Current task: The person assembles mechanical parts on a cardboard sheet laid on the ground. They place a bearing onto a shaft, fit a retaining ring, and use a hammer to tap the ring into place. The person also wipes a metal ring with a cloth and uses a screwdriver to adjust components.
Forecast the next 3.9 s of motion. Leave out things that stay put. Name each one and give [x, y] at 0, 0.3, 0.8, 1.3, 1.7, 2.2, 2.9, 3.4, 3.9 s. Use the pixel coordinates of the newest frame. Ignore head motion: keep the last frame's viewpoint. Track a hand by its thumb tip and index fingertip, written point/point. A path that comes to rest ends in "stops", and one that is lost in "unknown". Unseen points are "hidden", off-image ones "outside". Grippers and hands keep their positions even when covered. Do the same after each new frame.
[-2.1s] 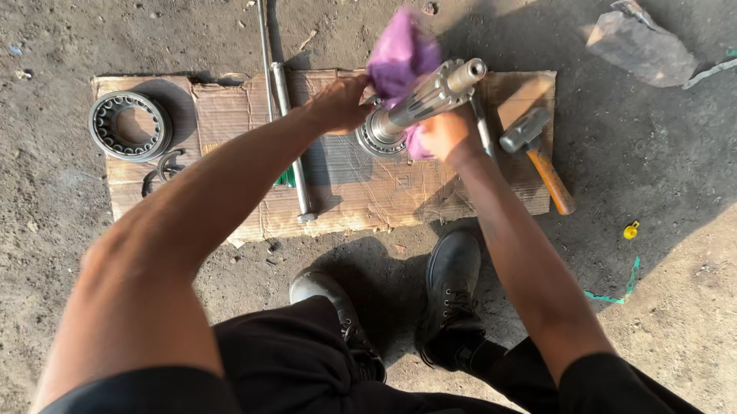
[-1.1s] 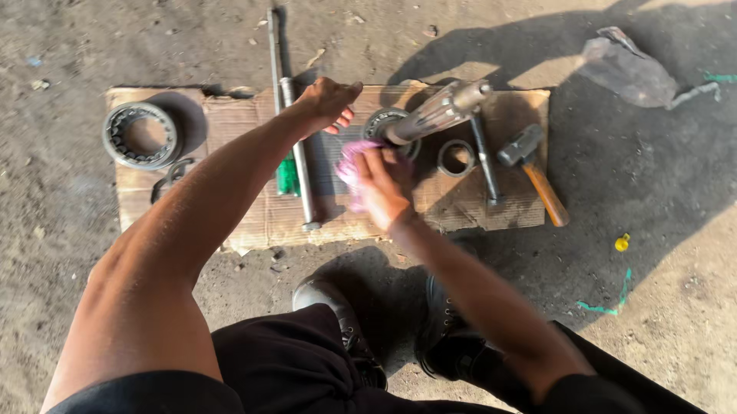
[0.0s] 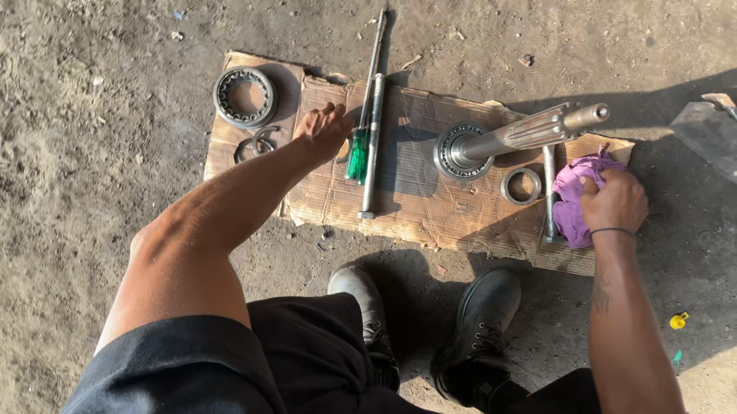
purple cloth: [578, 195] [591, 201] [561, 227] [432, 180] [393, 210] [388, 203] [354, 212] [389, 199] [400, 203]
metal half ring: [263, 138] [348, 144] [421, 174] hidden hidden hidden hidden [332, 213] [352, 212]
left hand: [345, 135]/[347, 131] [340, 140]/[340, 130] [378, 169]/[380, 169] [353, 229]/[357, 226] [366, 240]/[370, 222] [355, 233]/[353, 228] [352, 233]/[348, 238] [332, 223]/[335, 225] [342, 225]/[348, 228]
right hand: [585, 182]/[601, 182] [604, 180]/[610, 185] [495, 246]/[506, 213] [463, 160]/[456, 140] [425, 170]/[399, 158] [405, 182]/[404, 171] [363, 202]/[362, 197] [391, 203]/[388, 184] [433, 174]/[441, 168]

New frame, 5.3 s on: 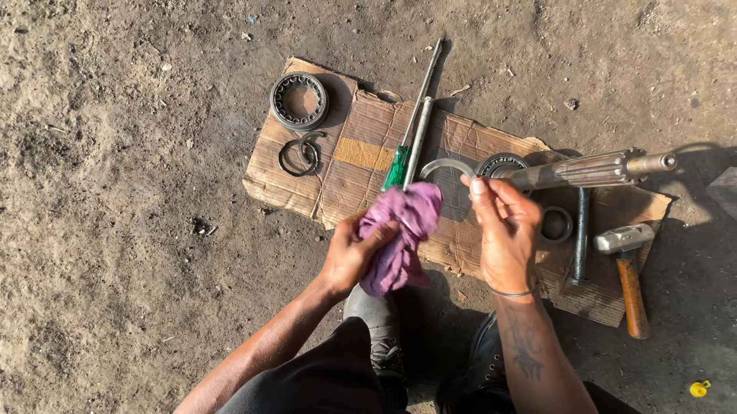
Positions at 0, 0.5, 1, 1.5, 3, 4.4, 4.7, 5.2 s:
purple cloth: [398, 233] [422, 189] [390, 203] [406, 182] [416, 219] [460, 177] [419, 175] [478, 179]
metal half ring: [447, 163] [454, 162] [462, 160] [435, 195] hidden hidden hidden hidden
metal half ring: [307, 141] [307, 141] [307, 141] [307, 141] [307, 141] [419, 172] [414, 168] [406, 161]
left hand: [394, 227]/[395, 218] [416, 206]/[401, 196] [367, 178]/[381, 175] [405, 202]/[404, 191] [383, 202]/[384, 211] [409, 197]/[400, 190] [404, 200]/[403, 186] [387, 198]/[379, 192]
right hand: [474, 187]/[466, 179] [431, 216]/[426, 207] [488, 194]/[479, 187] [430, 211]/[430, 215] [425, 223]/[428, 199] [468, 160]/[470, 143] [427, 199]/[426, 179] [471, 193]/[471, 174]

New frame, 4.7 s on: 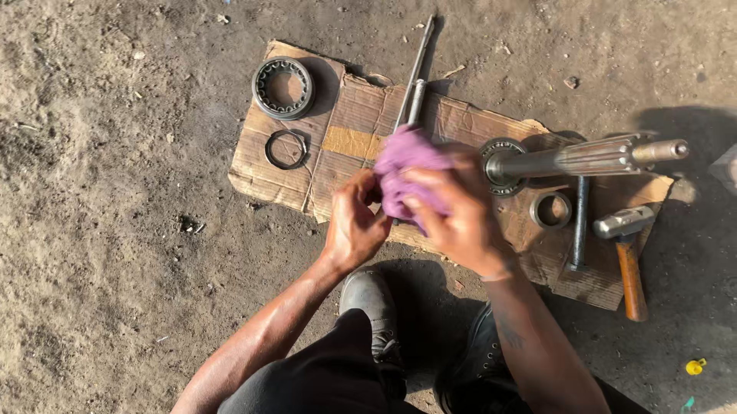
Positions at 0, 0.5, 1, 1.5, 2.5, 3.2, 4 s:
purple cloth: [409, 173] [471, 176] [423, 175] [428, 238] [394, 204] [395, 226] [369, 213]
metal half ring: [402, 172] [394, 167] [398, 168] [403, 168] [431, 186] [406, 218] [428, 220]
left hand: [395, 197]/[393, 183] [376, 196]/[368, 191] [403, 212]/[397, 203] [388, 198]/[381, 195] [399, 215]/[386, 167] [365, 168]/[385, 188] [332, 141]/[353, 168]
right hand: [417, 198]/[416, 178] [464, 190]/[464, 171] [426, 196]/[416, 178] [423, 216]/[423, 207] [440, 204]/[436, 204] [417, 228]/[419, 216] [449, 235]/[455, 223]

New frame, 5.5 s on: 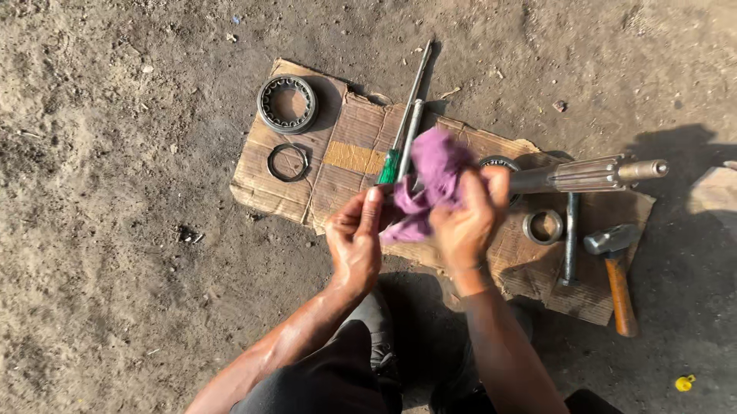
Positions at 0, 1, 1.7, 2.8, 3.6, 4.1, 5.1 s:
purple cloth: [432, 178] [391, 196] [390, 145] [345, 154] stops
metal half ring: hidden hidden [302, 158] [427, 202] [524, 231] [520, 217] [527, 213]
splined gear shaft with bearing: [570, 177] [570, 177] [570, 177] [570, 177] [570, 177] [577, 194] [544, 192]
left hand: [374, 196]/[390, 190] [388, 219]/[394, 223] [278, 165]/[294, 156] [398, 200]/[409, 199] [626, 207]/[639, 147] [641, 217]/[649, 200] [581, 207]/[590, 205]
right hand: [449, 202]/[461, 178] [406, 222]/[411, 196] [410, 146]/[402, 146] [429, 214]/[429, 209] [533, 235]/[529, 232] [527, 216]/[526, 217] [500, 219]/[540, 211]

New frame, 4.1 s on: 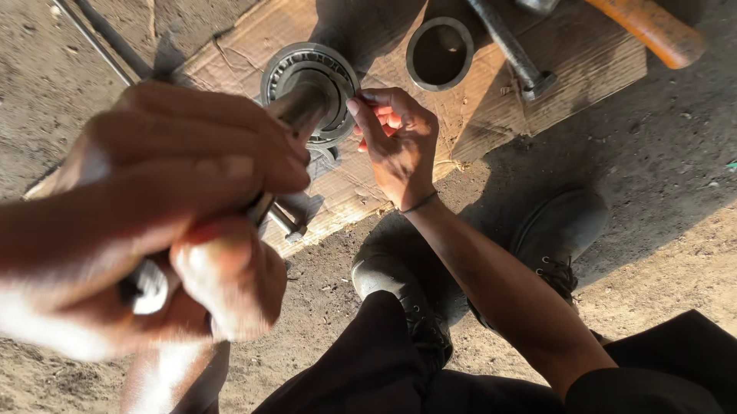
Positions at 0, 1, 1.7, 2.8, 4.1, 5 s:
metal half ring: [347, 109] [347, 97] [355, 97] hidden hidden hidden
steel chisel: [504, 37] [504, 37] [504, 37] outside [476, 51] [510, 35]
splined gear shaft with bearing: [282, 127] [291, 113] [308, 99] [263, 96] [285, 170] [286, 176]
left hand: [289, 232]/[260, 179] [282, 183]/[279, 178] [288, 185]/[298, 182] [345, 110]/[278, 32] [348, 58]/[292, 58] [340, 54]/[282, 53]
right hand: [351, 102]/[356, 96] [333, 138]/[354, 82] [337, 131]/[358, 82] [500, 38]/[510, 35] [454, 54]/[455, 45] [477, 50]/[482, 36]

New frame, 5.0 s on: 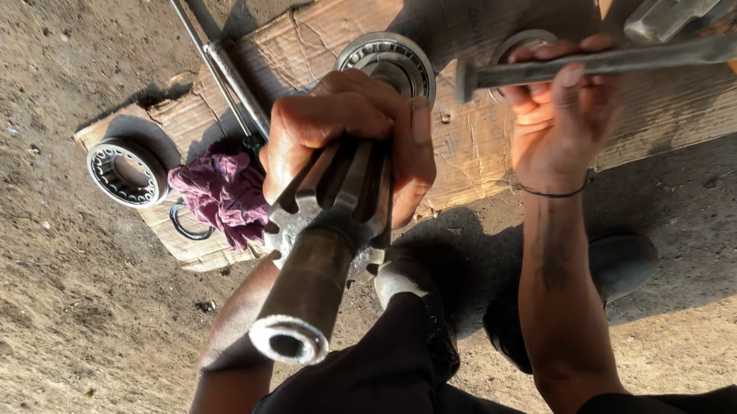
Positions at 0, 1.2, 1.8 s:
steel chisel: [593, 64] [545, 80] [521, 87]
left hand: [414, 113]/[360, 122] [398, 113]/[353, 126] [413, 128]/[358, 131]
right hand: [551, 76]/[559, 59] [510, 84]/[518, 61] [511, 79]/[517, 58]

